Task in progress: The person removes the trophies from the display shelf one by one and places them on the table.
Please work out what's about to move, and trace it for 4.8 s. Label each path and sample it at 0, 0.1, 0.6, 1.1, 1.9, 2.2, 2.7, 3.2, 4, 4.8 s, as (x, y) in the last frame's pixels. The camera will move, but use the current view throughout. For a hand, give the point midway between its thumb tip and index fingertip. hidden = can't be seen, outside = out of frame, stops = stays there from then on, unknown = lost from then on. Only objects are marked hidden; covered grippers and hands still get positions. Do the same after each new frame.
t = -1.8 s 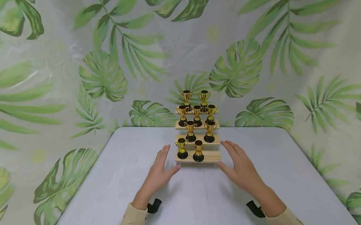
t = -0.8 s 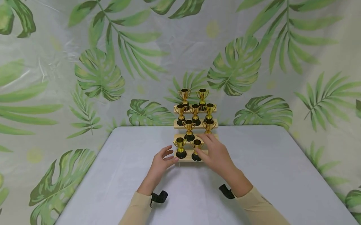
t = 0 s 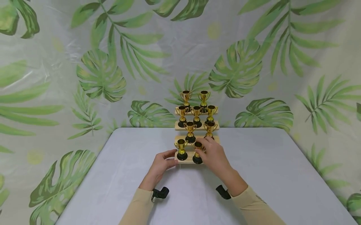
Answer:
small gold trophy with black base: (198, 153) (198, 152) (198, 152) (204, 150) (219, 149) (226, 150) (234, 154) (233, 157) (230, 159) (230, 159)
right hand: (198, 145) (197, 145) (198, 144) (203, 143) (220, 141) (227, 142) (235, 145) (234, 148) (231, 151) (231, 151)

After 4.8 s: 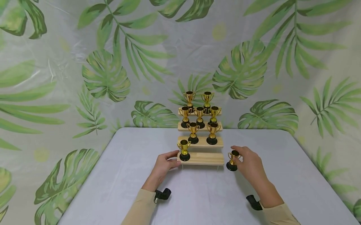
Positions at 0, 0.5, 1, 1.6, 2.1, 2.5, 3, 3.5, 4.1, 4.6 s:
small gold trophy with black base: (184, 151) (184, 151) (184, 151) (184, 151) (184, 151) (184, 151) (183, 151) (184, 151) (195, 152) (210, 151)
right hand: (234, 152) (233, 149) (222, 145) (202, 142) (189, 142) (184, 142) (182, 144) (183, 144) (194, 144) (209, 144)

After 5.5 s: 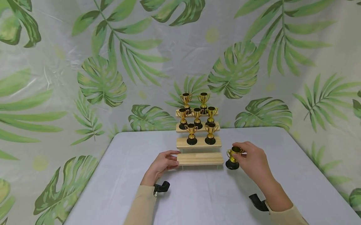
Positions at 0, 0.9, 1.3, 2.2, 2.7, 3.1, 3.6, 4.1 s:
small gold trophy with black base: (234, 158) (236, 169) stops
right hand: (235, 149) (236, 160) (236, 161) (237, 162) (238, 161) (241, 157) (238, 143) (227, 135)

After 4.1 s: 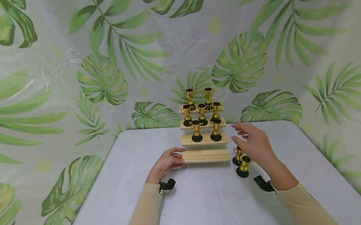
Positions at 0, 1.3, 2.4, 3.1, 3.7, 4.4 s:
small gold trophy with black base: (216, 130) (216, 130) (217, 131) (221, 129) (234, 123) (249, 128)
right hand: (233, 132) (216, 122) (215, 124) (220, 121) (234, 117) (249, 121)

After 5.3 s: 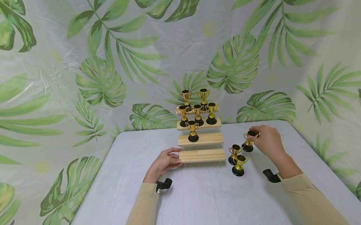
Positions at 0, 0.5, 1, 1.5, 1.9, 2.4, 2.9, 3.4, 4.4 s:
small gold trophy with black base: (249, 141) (249, 146) (250, 148) (249, 149) stops
right hand: (250, 134) (250, 140) (250, 141) (251, 140) (252, 140) (252, 137) (247, 132) (236, 128) (216, 126)

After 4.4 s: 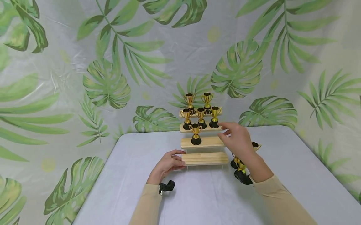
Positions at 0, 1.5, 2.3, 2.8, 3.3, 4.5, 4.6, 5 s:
small gold trophy with black base: (196, 134) (196, 134) (196, 134) (195, 134) (196, 135) (211, 131) (212, 131) (220, 128)
right hand: (219, 128) (195, 126) (194, 126) (195, 127) (195, 126) (210, 123) (212, 123) (219, 121)

